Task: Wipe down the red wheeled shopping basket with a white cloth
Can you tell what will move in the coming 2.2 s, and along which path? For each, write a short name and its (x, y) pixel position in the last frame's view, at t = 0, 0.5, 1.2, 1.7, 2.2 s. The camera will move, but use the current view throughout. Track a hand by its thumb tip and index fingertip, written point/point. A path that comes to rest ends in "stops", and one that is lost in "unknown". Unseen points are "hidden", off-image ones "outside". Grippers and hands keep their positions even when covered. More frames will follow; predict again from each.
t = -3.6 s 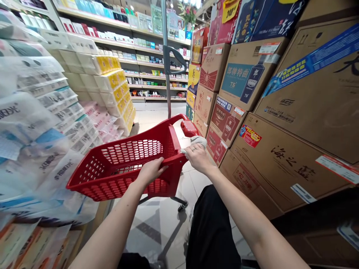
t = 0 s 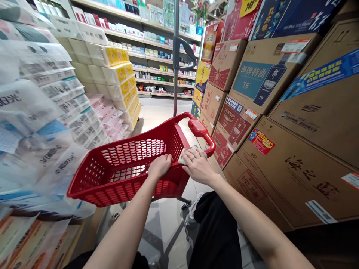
red wheeled shopping basket: (143, 164) (143, 162) (148, 161) (150, 161) hidden
white cloth: (184, 156) (188, 158) (162, 167) (179, 160) (180, 157)
left hand: (171, 155)/(172, 161) (150, 165)/(146, 173) (155, 164)/(152, 172) (158, 163)/(154, 173) unknown
right hand: (184, 165)/(183, 153) (189, 162)/(188, 154) (169, 166)/(165, 162) (184, 161)/(183, 158) (184, 158)/(185, 155)

